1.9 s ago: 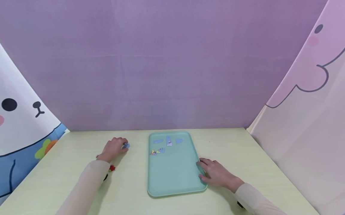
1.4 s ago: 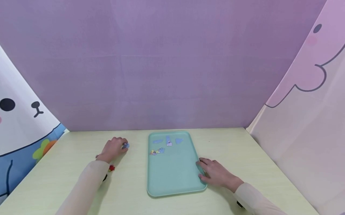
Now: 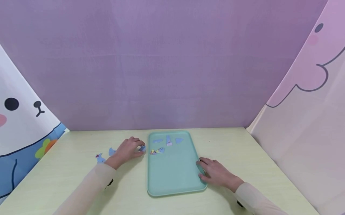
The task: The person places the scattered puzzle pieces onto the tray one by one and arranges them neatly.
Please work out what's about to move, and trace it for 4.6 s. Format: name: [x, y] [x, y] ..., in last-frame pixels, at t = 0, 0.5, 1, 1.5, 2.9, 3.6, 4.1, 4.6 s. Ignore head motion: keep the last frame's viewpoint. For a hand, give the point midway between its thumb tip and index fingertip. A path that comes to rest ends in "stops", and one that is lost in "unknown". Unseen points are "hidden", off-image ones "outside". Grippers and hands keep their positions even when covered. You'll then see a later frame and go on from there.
small blue puzzle piece: [142, 149] [154, 151] [162, 152] [167, 150] [170, 149] stops
left hand: [143, 150] [154, 153] [163, 153] [169, 152] [171, 151] [170, 150] [163, 152] unknown

